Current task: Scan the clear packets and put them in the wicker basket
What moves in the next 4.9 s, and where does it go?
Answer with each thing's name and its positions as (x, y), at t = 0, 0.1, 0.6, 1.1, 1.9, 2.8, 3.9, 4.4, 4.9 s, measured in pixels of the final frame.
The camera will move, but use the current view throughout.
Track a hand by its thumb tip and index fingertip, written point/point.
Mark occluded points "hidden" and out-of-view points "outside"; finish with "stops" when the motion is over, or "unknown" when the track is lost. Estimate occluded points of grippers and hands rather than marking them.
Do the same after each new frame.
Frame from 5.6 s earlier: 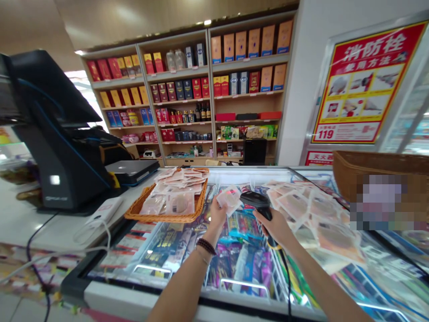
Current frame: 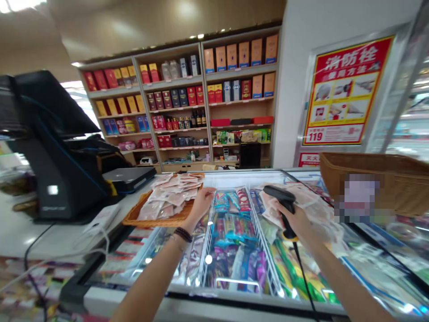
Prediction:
black handheld barcode scanner: (282, 199) (274, 197) (241, 204) (243, 204) (248, 203) (246, 206) (310, 200) (370, 219) (326, 209)
clear snack packet: hidden hidden (173, 201) (193, 201) (226, 201) (224, 201) hidden (276, 188) hidden
left hand: (212, 195)/(215, 192) (203, 194)/(205, 190) (181, 199)/(167, 195) unknown
right hand: (272, 202)/(280, 211) (264, 200)/(272, 209) (234, 210)/(241, 215) (235, 210)/(243, 217) (241, 209)/(249, 219) (240, 213)/(248, 225) (292, 201)/(302, 214) (354, 215)/(356, 230) (312, 211)/(322, 224)

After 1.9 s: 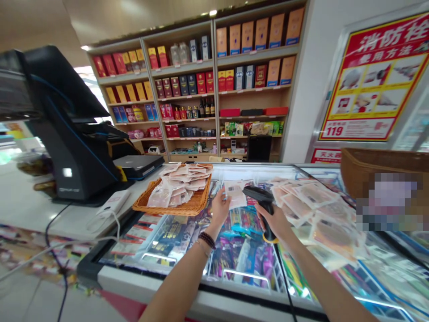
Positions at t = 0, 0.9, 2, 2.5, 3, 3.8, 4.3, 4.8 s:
black handheld barcode scanner: (261, 198) (258, 201) (333, 199) (407, 225) (352, 210) (258, 195) (256, 195) (253, 196)
clear snack packet: (235, 194) (233, 193) hidden (292, 184) hidden hidden hidden hidden
right hand: (253, 203)/(260, 214) (251, 207)/(259, 219) (312, 199)/(320, 213) (387, 219)/(385, 235) (334, 211)/(343, 226) (250, 200)/(257, 210) (248, 202)/(255, 212) (244, 205)/(252, 212)

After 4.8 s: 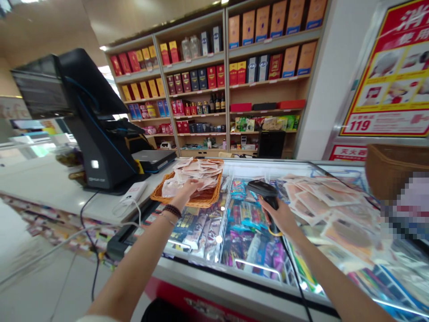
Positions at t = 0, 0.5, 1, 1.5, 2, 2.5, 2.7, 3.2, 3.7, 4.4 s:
black handheld barcode scanner: (265, 191) (267, 192) (271, 194) (276, 191) (274, 192) (274, 193) (295, 194) (388, 217) (319, 200) (281, 191)
clear snack packet: (199, 182) (197, 181) (198, 175) (242, 178) (249, 188) (251, 187) (255, 186) (314, 181) hidden hidden
clear packet with orange round snack: hidden hidden hidden hidden (224, 201) (224, 201) (224, 201) (224, 201) (224, 201) (242, 188)
left hand: (205, 184)/(199, 181) (192, 189)/(187, 175) (189, 174)/(191, 170) (236, 179)/(236, 179) (247, 188)/(246, 187) (246, 191)/(247, 187) (253, 188)/(252, 185) (305, 188)/(311, 175) (245, 199)/(243, 186) (242, 187)/(239, 187)
right hand: (257, 199)/(264, 207) (260, 198)/(266, 207) (262, 199)/(269, 208) (267, 198)/(273, 209) (266, 199)/(272, 210) (267, 200)/(273, 212) (286, 198)/(293, 211) (369, 218)/(379, 238) (308, 204)/(313, 217) (273, 197)/(278, 209)

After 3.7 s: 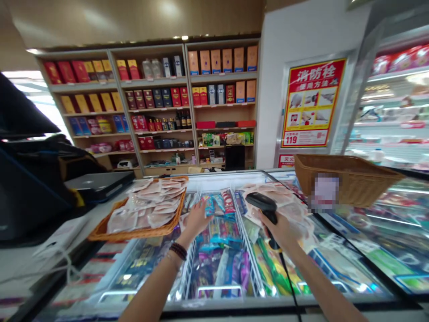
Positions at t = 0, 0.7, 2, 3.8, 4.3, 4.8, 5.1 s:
black handheld barcode scanner: (264, 206) (236, 203) (223, 215) (289, 206) (228, 199) (233, 202) (234, 202)
clear packet with orange round snack: (186, 221) (206, 205) hidden hidden (279, 192) stops
left hand: (210, 216)/(208, 202) (205, 204)/(203, 204) unknown
right hand: (256, 211)/(263, 222) (229, 210)/(236, 220) (218, 224)/(226, 234) (280, 211)/(288, 223) (221, 206)/(228, 212) (226, 209)/(233, 216) (227, 208)/(234, 215)

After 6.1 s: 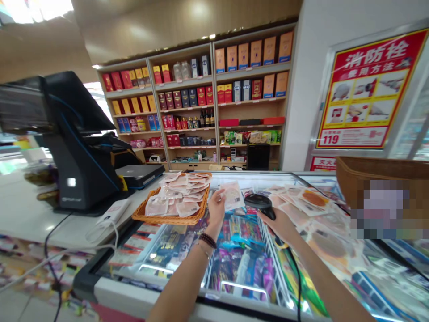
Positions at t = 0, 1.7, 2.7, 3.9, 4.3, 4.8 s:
black handheld barcode scanner: (261, 204) (375, 221) (252, 197) (248, 203) (254, 200) (263, 205)
clear snack packet: (232, 196) (293, 193) (306, 206) stops
clear snack packet: hidden hidden hidden hidden (212, 179) (238, 193)
left hand: (227, 195)/(224, 192) (283, 191)/(277, 184) (193, 198)/(194, 192) unknown
right hand: (256, 211)/(265, 221) (360, 223)/(375, 240) (245, 203)/(253, 211) (243, 210)/(250, 218) (248, 208)/(255, 216) (258, 213)/(265, 223)

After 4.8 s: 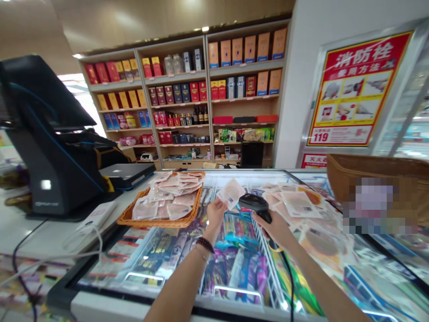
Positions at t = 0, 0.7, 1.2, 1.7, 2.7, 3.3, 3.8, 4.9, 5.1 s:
black handheld barcode scanner: (257, 205) (252, 209) (278, 203) (376, 224) (257, 197) (234, 206) (240, 204) (243, 209) (243, 209)
clear snack packet: (231, 193) (229, 195) (230, 192) (279, 182) (295, 193) stops
clear snack packet: hidden hidden hidden hidden hidden (178, 202) (195, 190) (213, 196) (217, 198)
left hand: (230, 200)/(227, 199) (229, 201)/(226, 201) (231, 198)/(226, 197) (276, 186)/(270, 185) (193, 197)/(197, 191) (181, 211)/(171, 192) (193, 194)/(183, 179) unknown
right hand: (252, 213)/(259, 223) (249, 219)/(256, 227) (273, 211)/(280, 220) (361, 226)/(374, 245) (250, 206)/(258, 216) (229, 215)/(237, 221) (233, 213)/(240, 219) (240, 218)/(248, 227) (240, 219)/(248, 227)

